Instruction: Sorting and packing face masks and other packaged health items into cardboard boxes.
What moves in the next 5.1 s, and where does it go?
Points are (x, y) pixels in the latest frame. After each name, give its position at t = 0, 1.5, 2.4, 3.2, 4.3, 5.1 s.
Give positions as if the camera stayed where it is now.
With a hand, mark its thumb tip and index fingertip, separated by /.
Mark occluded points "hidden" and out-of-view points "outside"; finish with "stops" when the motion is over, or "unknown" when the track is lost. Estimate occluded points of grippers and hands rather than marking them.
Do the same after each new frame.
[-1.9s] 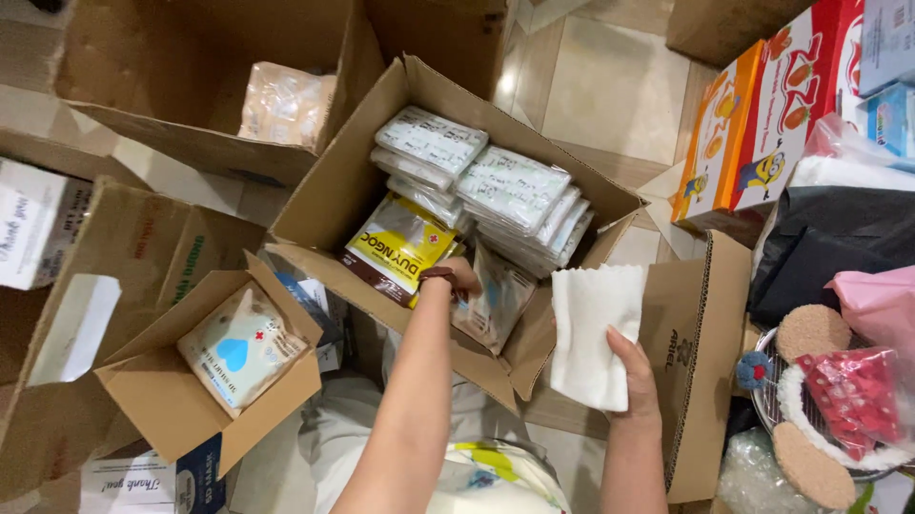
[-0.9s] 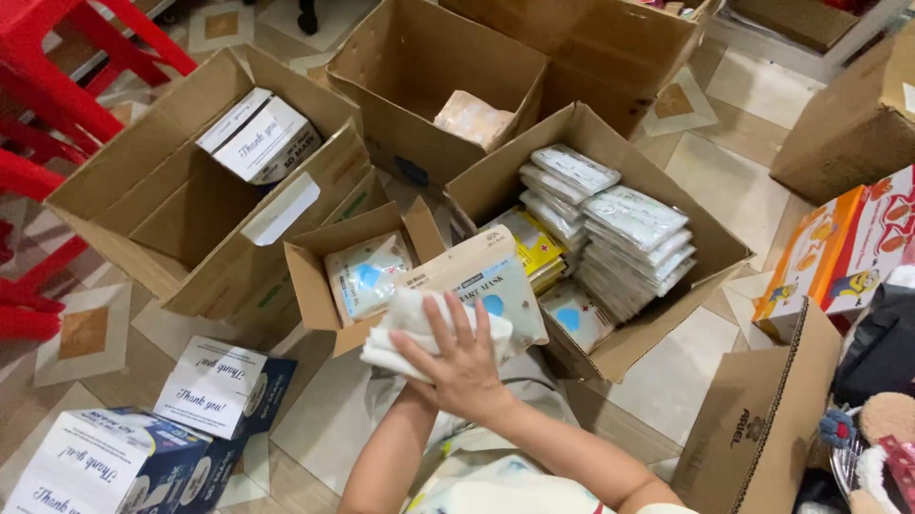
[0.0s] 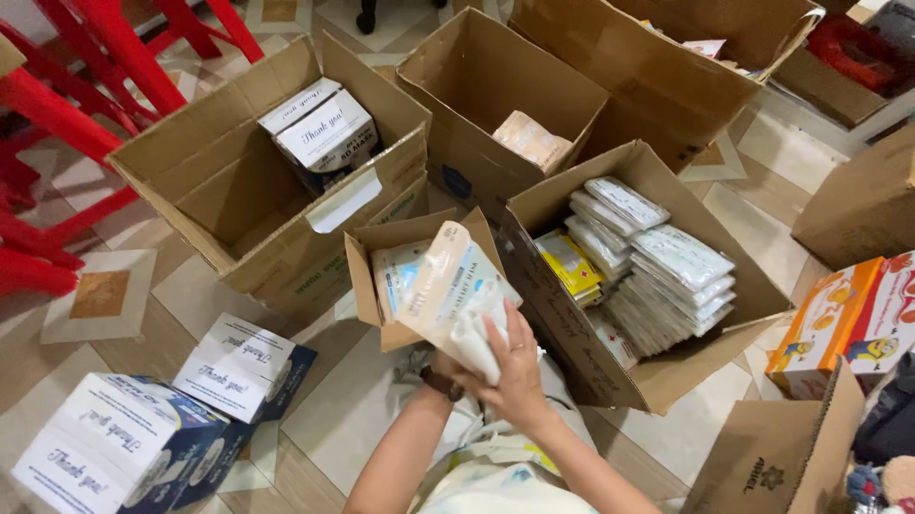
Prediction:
white folded cloth: (479, 331) (578, 268) (660, 295) (665, 304) (516, 289) (491, 296)
beige and blue mask packet: (450, 290) (552, 306) (425, 271) stops
small white and navy Thank you mask box: (397, 277) (397, 277) (397, 277) (397, 277) (426, 267) (421, 267)
left hand: (485, 319)/(483, 283) (532, 299)/(553, 265) (434, 285)/(447, 261) (437, 301)/(432, 270) (408, 301)/(406, 284) (407, 248)/(394, 196)
right hand: (460, 376)/(484, 318) (571, 280)/(580, 254) (682, 300)/(670, 282) (689, 303)/(672, 290) (535, 271)/(511, 266) (505, 271)/(487, 278)

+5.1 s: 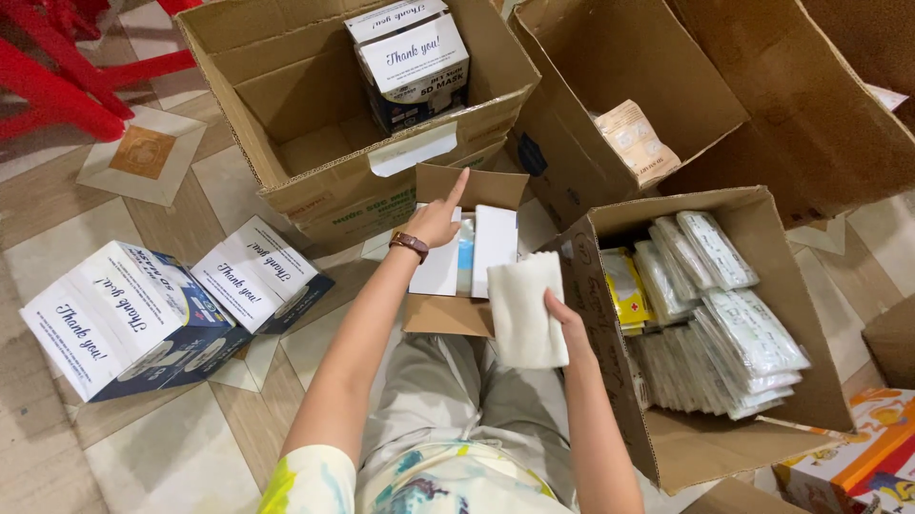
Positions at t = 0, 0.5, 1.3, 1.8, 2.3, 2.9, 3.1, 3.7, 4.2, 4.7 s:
white folded cloth: (526, 310) (543, 292) (530, 296) (504, 268) (527, 315) (498, 301) (489, 295) (504, 334) (417, 144) (354, 139)
beige and blue mask packet: (466, 251) (466, 251) (460, 233) (455, 227) (465, 215) hidden hidden hidden hidden hidden
small white and navy Thank you mask box: (465, 253) (465, 255) (462, 239) (458, 229) (469, 233) (452, 232) (454, 237) (468, 268) (321, 55) (316, 118)
left hand: (458, 227)/(464, 168) (434, 340)/(446, 279) (437, 255)/(415, 199) (422, 259)/(416, 249) (439, 235)/(482, 166) (430, 227)/(414, 190) (424, 221)/(407, 194) (425, 261)/(409, 247) (245, 75)/(211, 57) (286, 126)/(269, 135)
right hand: (551, 291)/(528, 288) (568, 272)/(528, 266) (562, 283)/(521, 269) (523, 242)/(485, 239) (552, 305)/(529, 296) (523, 287)/(501, 280) (512, 278)/(491, 276) (525, 319)/(509, 313) (442, 126)/(431, 123) (352, 107)/(354, 129)

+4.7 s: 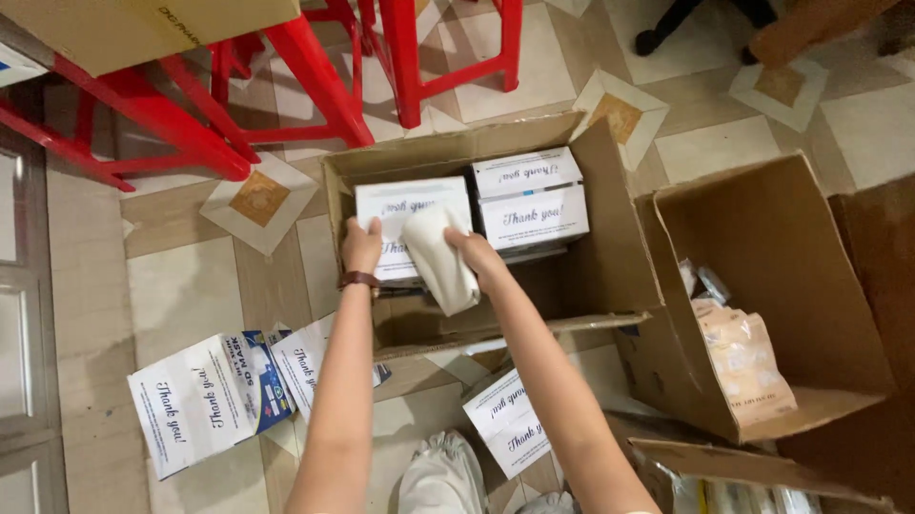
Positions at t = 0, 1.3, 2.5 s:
white folded cloth: (440, 260) (458, 254) (516, 441)
small white and navy Thank you mask box: (409, 228) (395, 260) (395, 260)
left hand: (378, 222)/(359, 222) (404, 257)/(404, 233) (207, 437)/(195, 430)
right hand: (448, 232)/(443, 245) (474, 256)/(463, 241) (533, 441)/(524, 423)

